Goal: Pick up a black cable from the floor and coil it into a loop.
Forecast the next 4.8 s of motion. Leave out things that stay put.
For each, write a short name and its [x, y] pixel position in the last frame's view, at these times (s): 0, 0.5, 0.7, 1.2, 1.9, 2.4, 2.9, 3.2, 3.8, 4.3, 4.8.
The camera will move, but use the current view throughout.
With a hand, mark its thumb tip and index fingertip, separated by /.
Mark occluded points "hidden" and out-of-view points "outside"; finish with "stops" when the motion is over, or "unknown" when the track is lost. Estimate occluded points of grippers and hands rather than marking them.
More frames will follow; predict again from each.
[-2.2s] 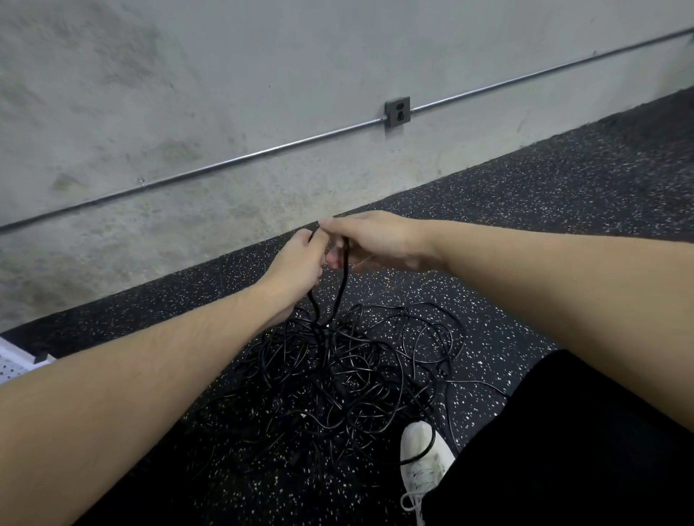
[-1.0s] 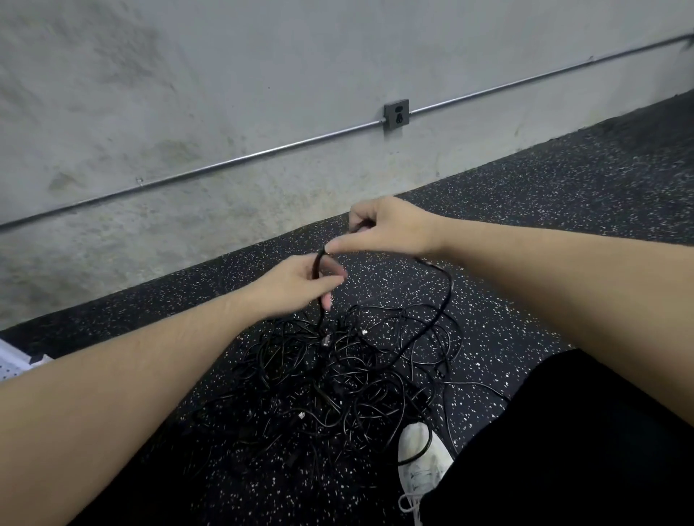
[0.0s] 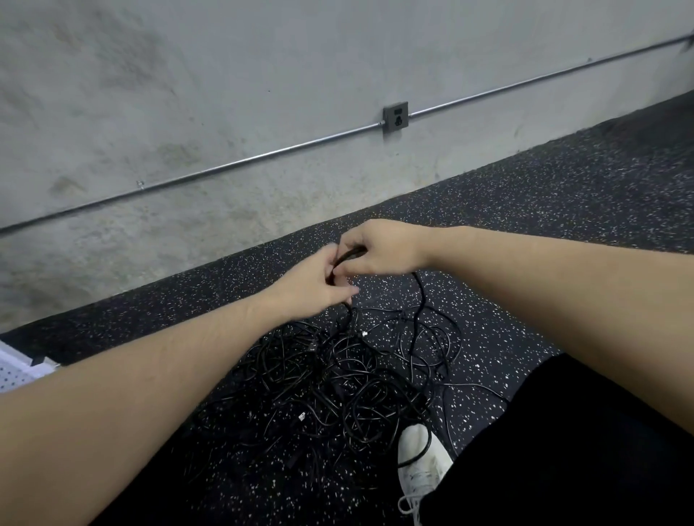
long black cable: [349, 256] [350, 228] [360, 225] [359, 252] [349, 248] [320, 227] [352, 270] [345, 265] [331, 221] [309, 258] [309, 236]
left hand: [357, 289]/[354, 271] [328, 256]/[339, 262] [336, 258]/[337, 236] [352, 290]/[352, 273] [339, 275]/[337, 250] [305, 298]/[305, 317] [327, 277]/[321, 228] [341, 282]/[346, 256] [306, 251]/[312, 266] [311, 273]/[313, 268] [274, 240]/[271, 266]
right hand: [336, 270]/[343, 267] [367, 219]/[367, 230] [388, 224]/[381, 227] [340, 267]/[352, 264] [364, 255]/[352, 242] [342, 220]/[377, 228] [351, 264]/[332, 227] [333, 290]/[353, 285] [344, 267]/[346, 253] [315, 251]/[328, 260] [336, 263]/[332, 257]

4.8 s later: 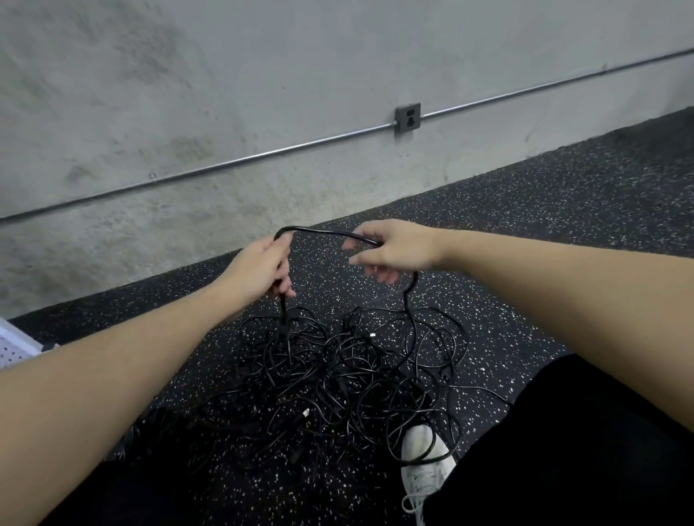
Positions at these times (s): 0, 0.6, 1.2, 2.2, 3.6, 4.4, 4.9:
long black cable: [325, 232] [277, 196] [201, 239] [205, 239] [234, 255] [241, 248] [244, 257]
left hand: [290, 234]/[287, 260] [261, 238]/[272, 258] [259, 276]/[235, 272] [209, 257]/[225, 245] [236, 281]/[245, 279] [256, 294]/[248, 278] [263, 287]/[287, 276]
right hand: [352, 259]/[347, 254] [279, 209]/[279, 219] [207, 196]/[191, 216] [226, 201]/[189, 237] [247, 219]/[240, 240] [249, 188]/[261, 207] [262, 184]/[272, 205]

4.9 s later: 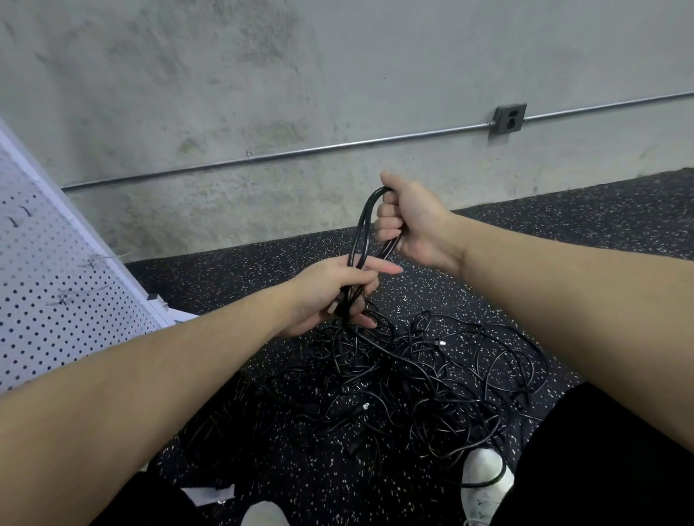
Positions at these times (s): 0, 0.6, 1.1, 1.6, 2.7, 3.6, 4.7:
long black cable: [360, 247] [323, 213] [314, 229] [357, 244] [363, 237] [331, 208] [360, 240]
left hand: [375, 280]/[401, 273] [348, 231]/[363, 210] [319, 246]/[331, 234] [378, 269]/[373, 262] [380, 245]/[376, 283] [351, 215]/[372, 228] [377, 261]/[345, 285]
right hand: [385, 176]/[398, 198] [378, 293]/[359, 299] [364, 265]/[397, 269] [358, 193]/[381, 217] [384, 160]/[396, 191] [356, 316]/[380, 322] [366, 255]/[387, 259]

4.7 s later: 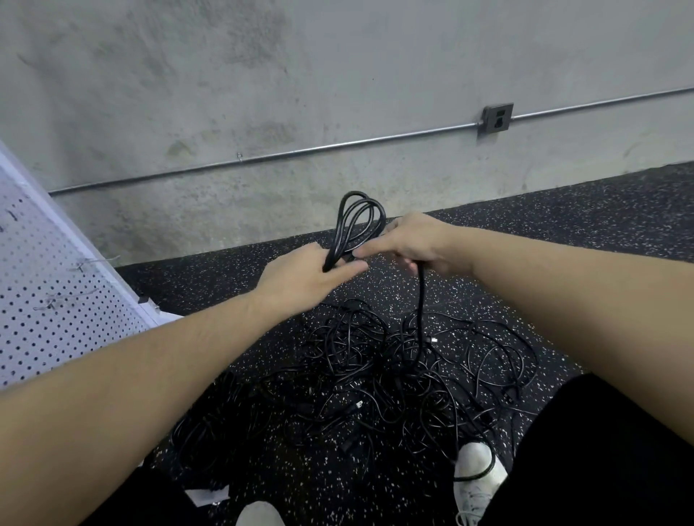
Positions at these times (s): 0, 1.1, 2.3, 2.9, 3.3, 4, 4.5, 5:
long black cable: [347, 239] [353, 245] [351, 227] [304, 213] [299, 237] [339, 252] [353, 248] [348, 236]
left hand: [364, 259]/[333, 283] [364, 260]/[356, 292] [378, 242]/[393, 246] [342, 206]/[337, 220] [319, 243]/[318, 262] [348, 268]/[358, 286] [372, 266]/[377, 239] [353, 237]/[330, 266]
right hand: [354, 253]/[374, 258] [364, 174]/[372, 208] [377, 239]/[357, 253] [339, 313]/[369, 314] [364, 282]/[370, 290] [359, 202]/[349, 212] [368, 196]/[367, 218] [372, 171]/[384, 191]

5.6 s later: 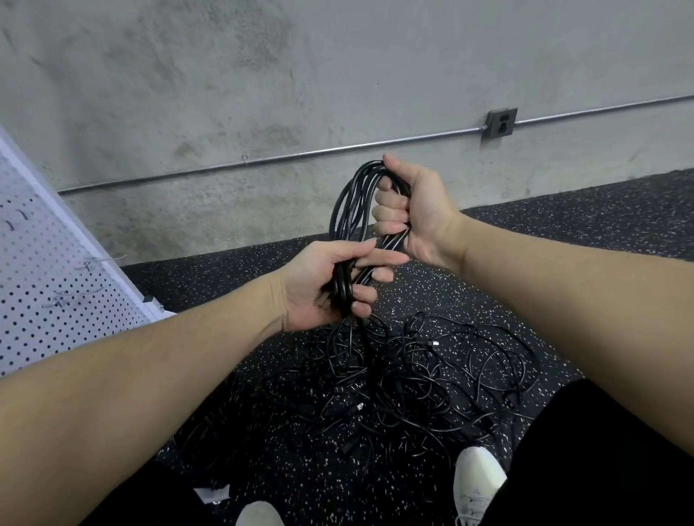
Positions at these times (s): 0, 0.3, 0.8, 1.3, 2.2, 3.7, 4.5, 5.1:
long black cable: [356, 233] [346, 231] [314, 210] [285, 217] [328, 248] [352, 229] [344, 219] [294, 219]
left hand: [382, 246]/[407, 267] [362, 241]/[388, 247] [336, 214]/[357, 211] [321, 218]/[315, 226] [339, 267]/[329, 286] [347, 239]/[320, 268] [361, 230]/[388, 235] [320, 226]/[340, 221]
right hand: [381, 162]/[393, 188] [389, 180]/[350, 213] [353, 287]/[330, 300] [359, 289]/[384, 298] [354, 226]/[387, 243] [381, 152]/[402, 187] [378, 227]/[348, 233] [349, 301]/[393, 310]

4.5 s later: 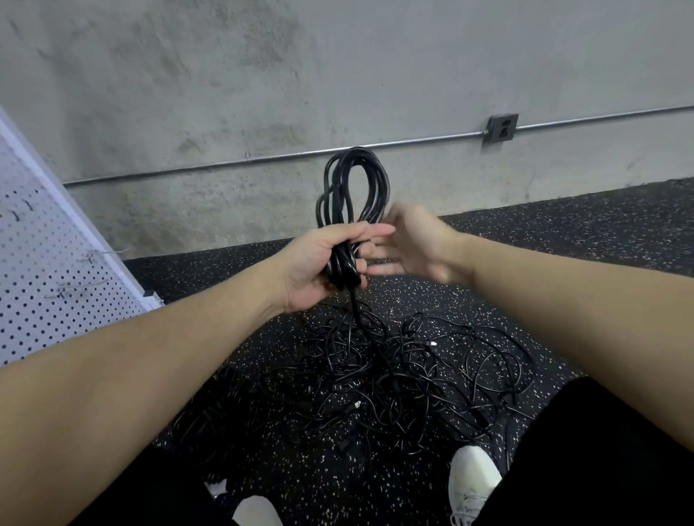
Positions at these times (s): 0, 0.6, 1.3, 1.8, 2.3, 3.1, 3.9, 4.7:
long black cable: [349, 217] [299, 215] [332, 231] [348, 245] [355, 244] [365, 232] [320, 213] [318, 243]
left hand: [366, 228]/[391, 234] [325, 224]/[344, 218] [336, 254]/[357, 254] [373, 269]/[366, 277] [358, 275]/[356, 294] [371, 278]/[373, 287] [346, 239]/[373, 223] [346, 223]/[344, 268]
right hand: [381, 225]/[352, 231] [351, 298]/[395, 307] [360, 220]/[362, 239] [356, 200]/[365, 215] [371, 185]/[362, 198] [385, 150]/[397, 194] [369, 310]/[399, 319] [350, 231]/[349, 255]

